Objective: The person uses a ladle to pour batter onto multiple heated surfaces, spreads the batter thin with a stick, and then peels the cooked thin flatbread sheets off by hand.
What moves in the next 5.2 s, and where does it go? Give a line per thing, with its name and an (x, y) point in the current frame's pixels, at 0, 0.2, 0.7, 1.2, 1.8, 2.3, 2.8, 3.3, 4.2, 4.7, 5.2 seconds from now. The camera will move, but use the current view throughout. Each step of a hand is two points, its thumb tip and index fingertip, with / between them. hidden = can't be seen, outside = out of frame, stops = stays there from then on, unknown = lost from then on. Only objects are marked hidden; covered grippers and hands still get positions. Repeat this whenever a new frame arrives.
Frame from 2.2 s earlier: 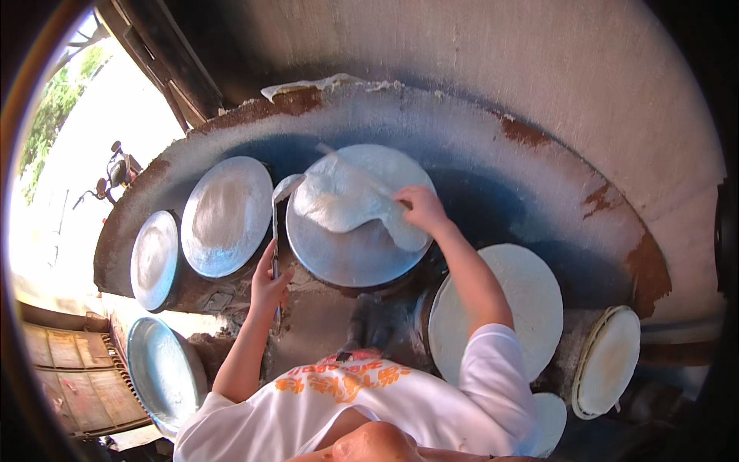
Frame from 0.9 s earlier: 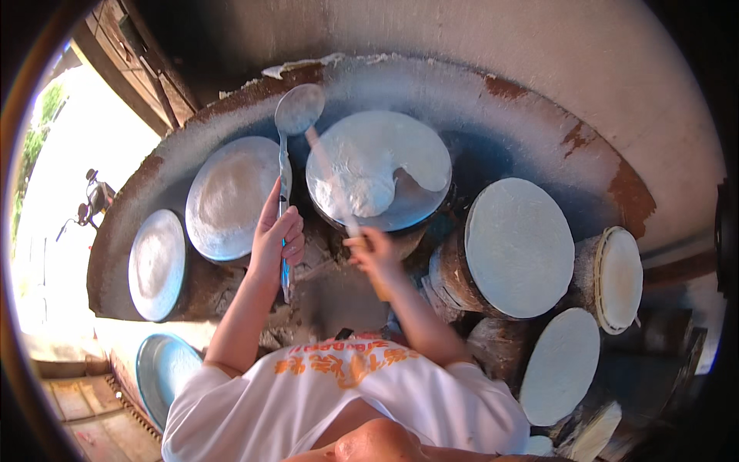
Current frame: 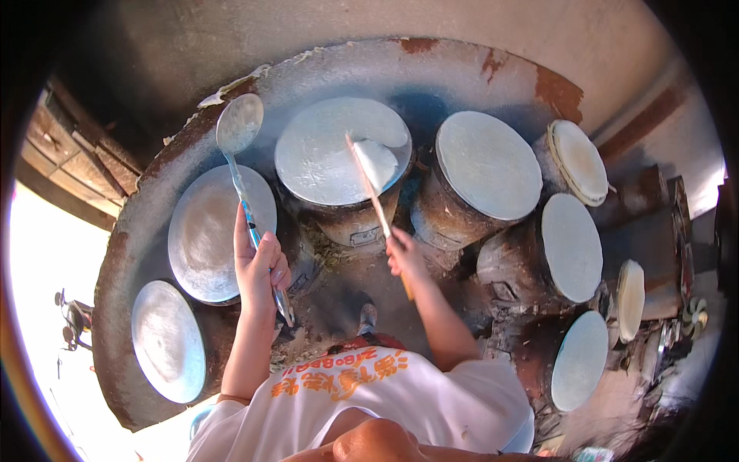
metal ladle: (241, 194) (270, 175) (335, 143) (354, 139) (341, 177) (222, 203) (231, 210) (202, 220) (168, 262) (172, 281) (178, 295)
long flat spreading stick: (376, 208) (394, 178) (384, 158) (413, 156) (337, 160) (356, 196) (278, 221) (240, 204) (225, 200) (214, 204) (201, 222)
left hand: (270, 235)/(246, 206) (296, 220)/(271, 190) (351, 175)/(332, 149) (355, 137)/(350, 140) (333, 178)/(329, 188) (218, 206)/(214, 222) (232, 221)/(231, 205) (210, 228)/(200, 213) (183, 269)/(170, 261) (194, 286)/(178, 287) (200, 295)/(182, 301)
right hand: (388, 240)/(388, 232) (400, 196)/(398, 189) (407, 188)/(404, 176) (436, 185)/(434, 179) (376, 206)/(375, 193) (371, 234)/(374, 219) (293, 252)/(291, 237) (270, 241)/(260, 225) (260, 224)/(250, 217) (252, 209)/(240, 207) (240, 210)/(228, 212)

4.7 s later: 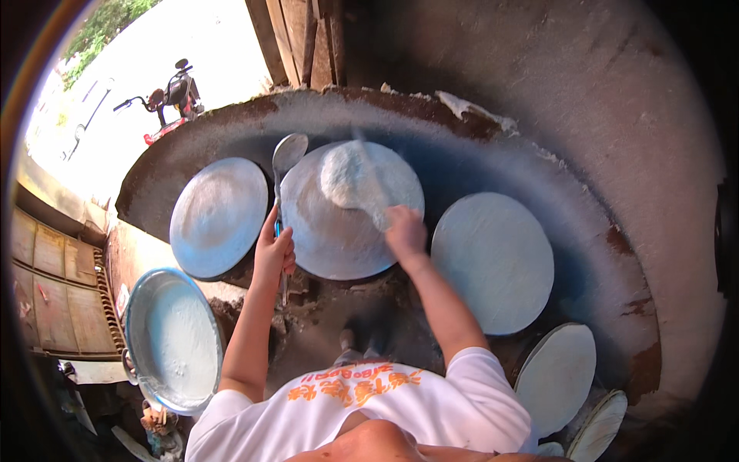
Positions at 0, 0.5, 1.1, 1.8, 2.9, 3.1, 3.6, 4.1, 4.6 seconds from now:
metal ladle: (278, 202) (270, 218) (265, 237) (292, 275) (176, 256) (203, 251) (292, 239) (341, 221) (332, 225)
long flat spreading stick: (375, 185) (351, 183) (338, 191) (379, 230) (324, 289) (368, 283) (401, 267) (392, 245) (398, 266)
left hand: (290, 231)/(278, 209) (286, 244)/(268, 224) (280, 270)/(262, 247) (303, 312)/(289, 283) (188, 299)/(181, 261) (212, 300)/(208, 259) (294, 288)/(290, 247) (340, 249)/(343, 217) (337, 228)/(331, 230)
right hand: (396, 226)/(390, 212) (387, 215)/(378, 204) (387, 217)/(375, 210) (410, 252)/(399, 240) (320, 317)/(324, 311) (364, 309)/(371, 301) (408, 309)/(408, 296) (401, 289)/(407, 276) (389, 315)/(394, 304)

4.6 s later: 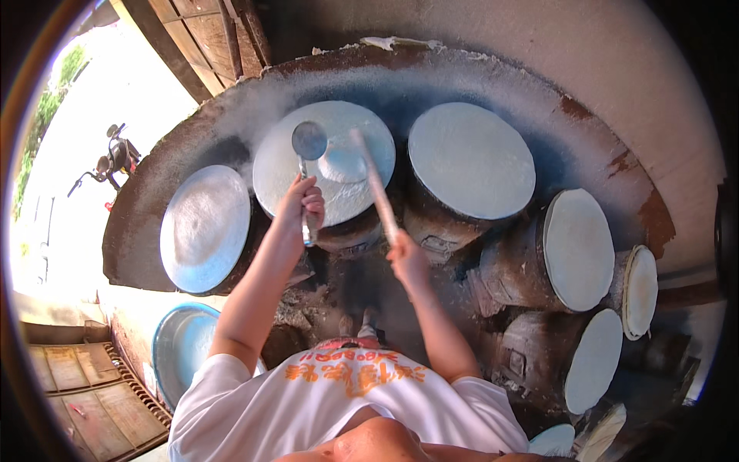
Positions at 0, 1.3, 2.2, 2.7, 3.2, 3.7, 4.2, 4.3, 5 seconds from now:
metal ladle: (305, 176) (201, 215) (175, 226) (130, 270) (134, 283) (134, 278) (129, 284) (126, 280) (120, 270)
long flat spreading stick: (380, 196) (247, 210) (211, 211) (197, 213) (183, 231) (183, 243) (186, 248) (167, 228) (190, 246)
left hand: (311, 176)/(306, 181) (199, 218)/(197, 235) (185, 238)/(177, 224) (134, 282)/(140, 298) (145, 298)/(155, 308) (145, 294)/(139, 282) (145, 296)/(135, 288) (141, 295)/(131, 287) (135, 293)/(127, 278)
right hand: (393, 245)/(393, 234) (264, 244)/(263, 227) (236, 245)/(228, 234) (228, 226)/(219, 221) (217, 235)/(207, 235) (220, 234)/(213, 236) (221, 226)/(213, 229) (202, 212)/(194, 213) (232, 225)/(219, 228)

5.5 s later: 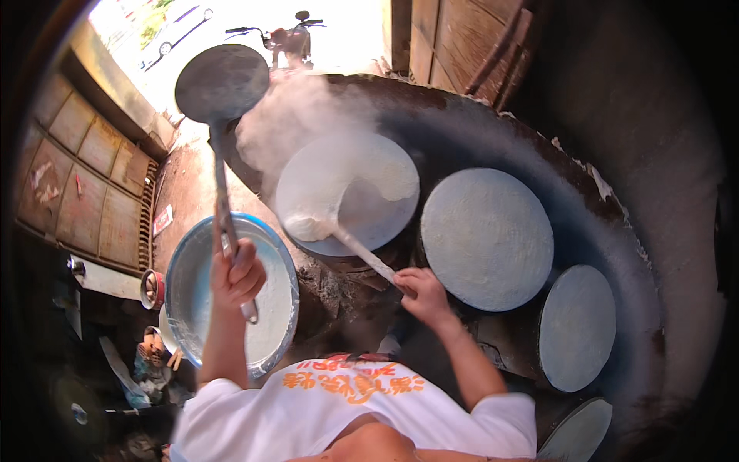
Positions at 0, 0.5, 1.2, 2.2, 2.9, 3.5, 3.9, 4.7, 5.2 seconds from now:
metal ladle: (222, 179) (119, 248) (76, 301) (341, 168) (311, 203) (307, 237) (231, 269) hidden hidden
long flat spreading stick: (364, 254) (306, 262) (379, 267) (385, 212) (398, 216) (330, 250) (366, 295) (598, 458) (605, 451)
left hand: (216, 249)/(240, 234) (142, 308)/(130, 255) (128, 402)/(108, 346) (337, 215)/(333, 180) (305, 205)/(302, 215) (315, 233)/(309, 244) (286, 224)/(283, 230) (579, 350)/(581, 346) (606, 407)/(612, 405)
right hand: (406, 288)/(396, 276) (303, 285)/(308, 278) (381, 295)/(385, 282) (395, 249)/(396, 235) (407, 241)/(406, 230) (342, 287)/(342, 271) (375, 347)/(382, 333) outside outside

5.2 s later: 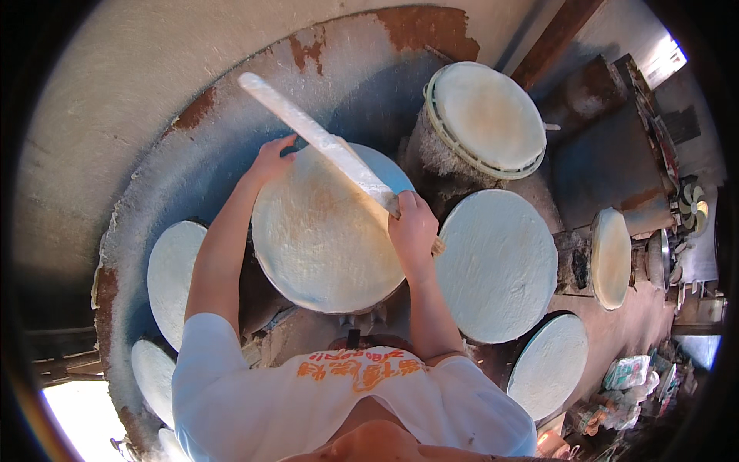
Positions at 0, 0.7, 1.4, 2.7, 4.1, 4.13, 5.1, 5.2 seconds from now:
long flat spreading stick: (337, 156) (450, 138) (562, 217) (618, 329) (584, 181) (581, 187) (591, 389) (590, 389)
thin round flatbread: (329, 229) (353, 233) (491, 267) (532, 305) (507, 125) stops
thin round flatbread: (494, 266) (494, 266) hidden (496, 350) hidden hidden hidden hidden
left hand: (292, 156)/(294, 140) (251, 152)/(253, 149) (499, 191)/(495, 189) (528, 250)/(522, 243) (478, 178)/(484, 170) (481, 182)/(487, 174) (543, 326)/(543, 312) (540, 326)/(536, 319)
right hand: (398, 211)/(402, 206) (436, 260)/(454, 251) (547, 273)/(551, 271) (584, 338)/(598, 347) (552, 241)/(550, 233) (547, 250)/(545, 244) (554, 414)/(551, 420) (551, 415)/(549, 421)

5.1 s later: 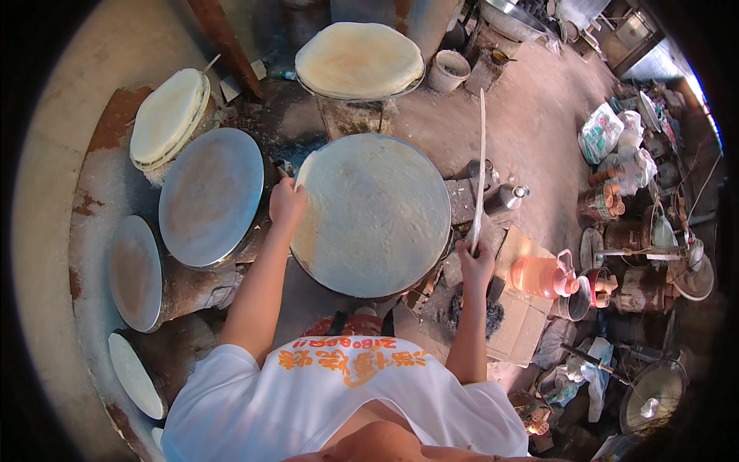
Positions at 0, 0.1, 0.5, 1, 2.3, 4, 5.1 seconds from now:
long flat spreading stick: (480, 173) (476, 174) (475, 169) (489, 168) (439, 334) (490, 210) outside
thin round flatbread: (371, 215) (369, 213) (374, 214) (375, 214) (380, 207) (355, 58) hidden
left hand: (299, 186)/(291, 177) (297, 190)/(293, 189) (308, 184)/(302, 188) (304, 215)/(293, 188) (343, 242)/(347, 243) (304, 64)/(302, 67) outside
right hand: (459, 244)/(468, 252) (456, 248)/(464, 257) (461, 240)/(467, 244) (468, 242)/(475, 248) (417, 307)/(407, 315) (443, 228)/(441, 245) outside

